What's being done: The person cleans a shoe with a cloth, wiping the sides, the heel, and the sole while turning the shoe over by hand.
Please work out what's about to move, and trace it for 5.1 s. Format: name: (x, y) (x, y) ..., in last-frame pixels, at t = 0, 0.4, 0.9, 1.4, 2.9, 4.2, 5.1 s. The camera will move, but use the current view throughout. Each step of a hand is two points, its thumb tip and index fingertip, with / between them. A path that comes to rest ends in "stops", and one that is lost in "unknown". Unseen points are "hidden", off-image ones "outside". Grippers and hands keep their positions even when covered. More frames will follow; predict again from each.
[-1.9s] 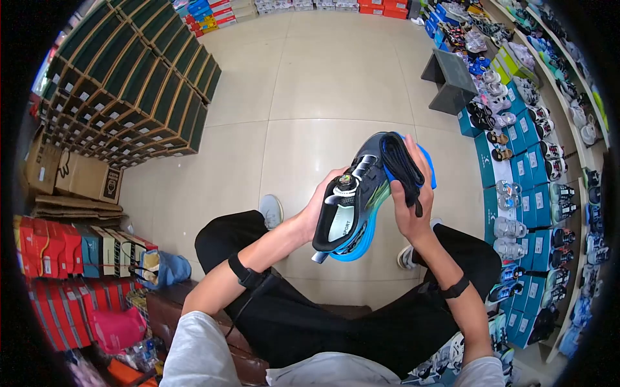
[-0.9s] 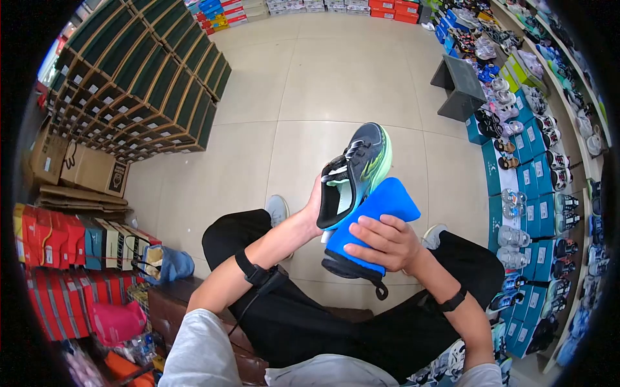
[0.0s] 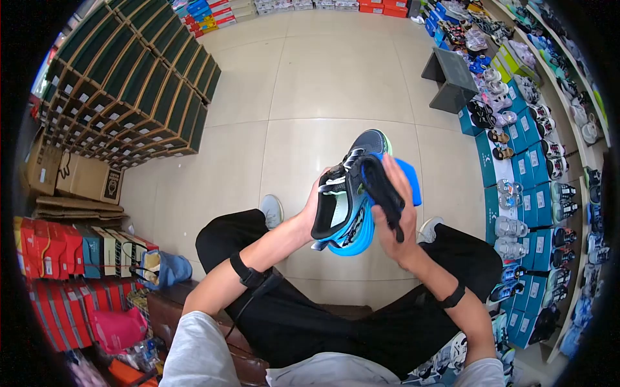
dark sneaker with blue-green sole: (349, 193) (344, 175) (346, 178) (350, 177) (348, 184) (344, 183) (351, 179)
blue cleaning cloth with black trim: (389, 186) (363, 218) (348, 249) (365, 219) (349, 250) (366, 215) (367, 216)
right hand: (369, 205)/(386, 163) (346, 249)/(345, 217) (340, 269)/(317, 264) (352, 253)/(348, 220) (345, 270)/(321, 265) (347, 248)/(354, 203) (359, 240)/(348, 218)

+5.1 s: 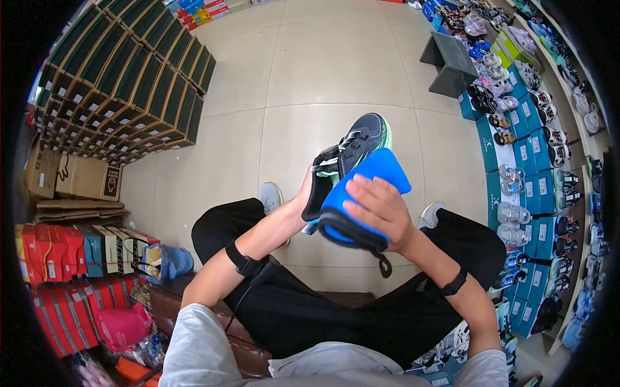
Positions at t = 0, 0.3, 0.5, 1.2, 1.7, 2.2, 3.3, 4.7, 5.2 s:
dark sneaker with blue-green sole: (347, 162) (343, 187) (346, 187) (350, 169) (350, 167) (353, 190) (346, 169) (360, 176) (355, 172)
blue cleaning cloth with black trim: (363, 199) (385, 170) (391, 160) (357, 214) (363, 206) (397, 157) (360, 206) (350, 240) (360, 217)
left hand: (330, 155)/(359, 164) (331, 155)/(356, 161) (333, 152)/(357, 159) (334, 157)/(364, 171) (337, 161)/(369, 177) (346, 158)/(368, 170) (338, 157)/(371, 169) (342, 156)/(363, 168) (342, 159)/(371, 171)
right hand: (356, 225)/(343, 202) (363, 190)/(373, 148) (371, 175)/(384, 133) (347, 242)/(333, 221) (354, 234)/(340, 210) (383, 166)/(396, 132) (355, 231)/(338, 215) (336, 261)/(316, 263) (351, 241)/(331, 236)

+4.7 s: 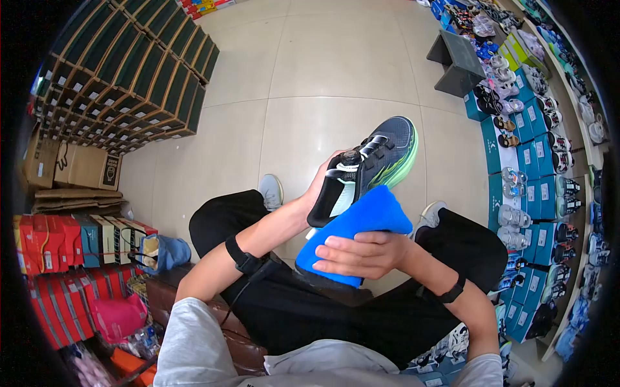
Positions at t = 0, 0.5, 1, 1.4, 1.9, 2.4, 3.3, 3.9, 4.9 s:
dark sneaker with blue-green sole: (366, 172) (361, 167) (351, 186) (355, 163) (347, 161) (355, 182) (353, 163) (345, 163) (348, 160)
blue cleaning cloth with black trim: (354, 238) (366, 215) (392, 176) (361, 217) (376, 192) (401, 154) (357, 229) (372, 190) (371, 193)
left hand: (348, 151)/(370, 164) (348, 153)/(378, 168) (345, 150)/(366, 161) (337, 148)/(371, 158) (337, 150)/(369, 156) (339, 146)/(368, 155) (331, 142)/(361, 148) (331, 145)/(362, 151) (335, 149)/(366, 160)
right hand: (338, 259)/(318, 261) (356, 240)/(335, 234) (367, 204)/(385, 154) (350, 239)/(333, 232) (361, 217)/(357, 183) (381, 167)/(398, 128) (346, 251)/(327, 248) (354, 222)/(360, 176) (348, 221)/(355, 182)

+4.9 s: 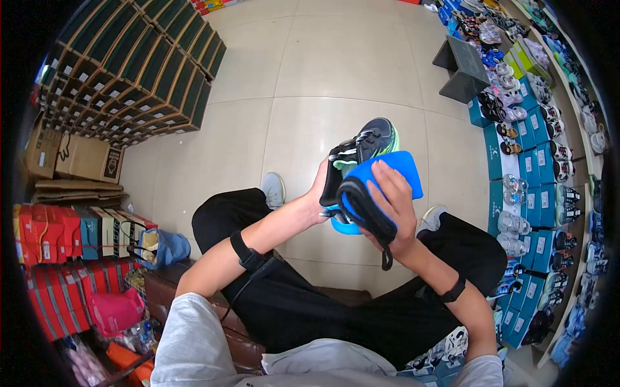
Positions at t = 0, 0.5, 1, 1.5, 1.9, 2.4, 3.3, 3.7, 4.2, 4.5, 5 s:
dark sneaker with blue-green sole: (356, 161) (363, 166) (361, 158) (366, 183) (351, 177) (366, 166) (352, 186) (363, 164) (368, 161) (367, 158) (363, 187)
blue cleaning cloth with black trim: (379, 193) (362, 225) (372, 202) (409, 155) (388, 186) (374, 213) (398, 179) (375, 207) (368, 222) (372, 214) (409, 163)
left hand: (343, 149)/(373, 161) (346, 149)/(374, 156) (348, 150)/(377, 162) (352, 147)/(378, 162) (344, 148)/(373, 158) (354, 153)/(385, 165) (349, 154)/(374, 161) (350, 157)/(380, 167) (349, 150)/(376, 156) (348, 152)/(381, 164) (353, 151)/(378, 158)
right hand: (356, 220)/(364, 182) (354, 248)/(333, 240) (358, 231)/(350, 205) (394, 166)/(408, 132) (365, 217)/(380, 166) (363, 234)/(348, 226) (371, 211)/(385, 163) (367, 232)/(349, 217) (358, 246)/(339, 240) (361, 239)/(345, 230) (388, 178)/(405, 139)

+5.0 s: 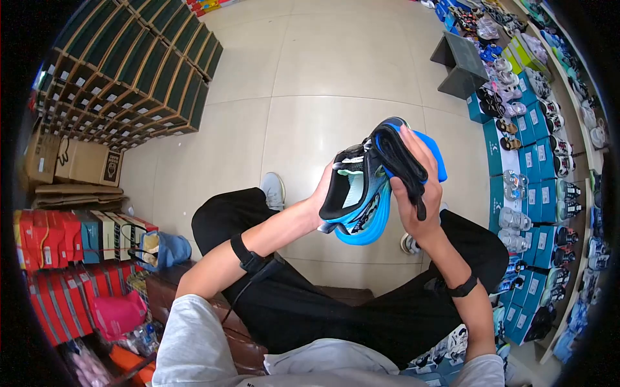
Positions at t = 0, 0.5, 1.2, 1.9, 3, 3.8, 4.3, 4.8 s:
dark sneaker with blue-green sole: (362, 186) (357, 161) (365, 163) (354, 185) (365, 166) (362, 167) (366, 195) (363, 168)
blue cleaning cloth with black trim: (408, 161) (380, 197) (363, 226) (400, 172) (359, 231) (371, 213) (398, 174) (370, 211)
left hand: (351, 149)/(376, 156) (346, 154)/(377, 162) (345, 147)/(375, 155) (352, 152)/(374, 157) (348, 149)/(373, 155) (353, 150)/(383, 163) (358, 158)/(381, 175) (348, 153)/(382, 170)
right hand: (386, 176)/(404, 136) (354, 233)/(363, 186) (352, 251)/(333, 246) (380, 199)/(392, 150) (348, 257)/(327, 249) (361, 239)/(346, 223) (382, 201)/(394, 151) (353, 247)/(348, 214)

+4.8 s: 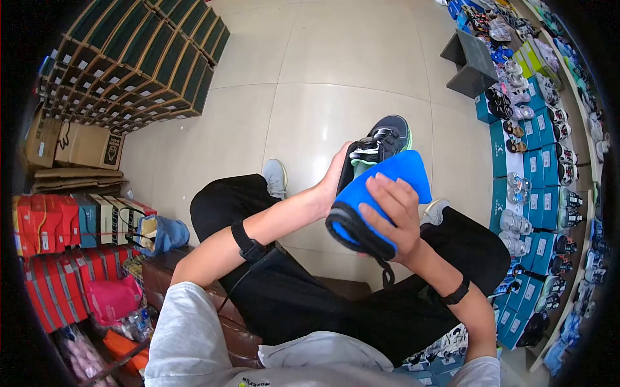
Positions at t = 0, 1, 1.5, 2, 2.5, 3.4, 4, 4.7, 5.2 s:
dark sneaker with blue-green sole: (371, 158) (364, 174) (358, 160) (367, 151) (359, 173) (361, 147) (364, 149) (366, 152) (372, 155)
blue cleaning cloth with black trim: (378, 203) (410, 161) (397, 178) (370, 213) (405, 159) (383, 191) (388, 188) (389, 187) (364, 229)
left hand: (356, 142)/(390, 161) (352, 137)/(381, 144) (349, 135)/(379, 144) (352, 136)/(380, 141) (352, 137)/(380, 146) (344, 136)/(377, 142) (350, 131)/(384, 142) (354, 132)/(386, 148) (350, 130)/(383, 143)
right hand: (357, 240)/(355, 205) (389, 187)/(406, 137) (369, 211)/(385, 160) (356, 238)/(341, 229) (384, 181)/(396, 135) (360, 226)/(364, 185) (368, 226)/(372, 179) (367, 231)/(374, 178) (352, 247)/(329, 250)

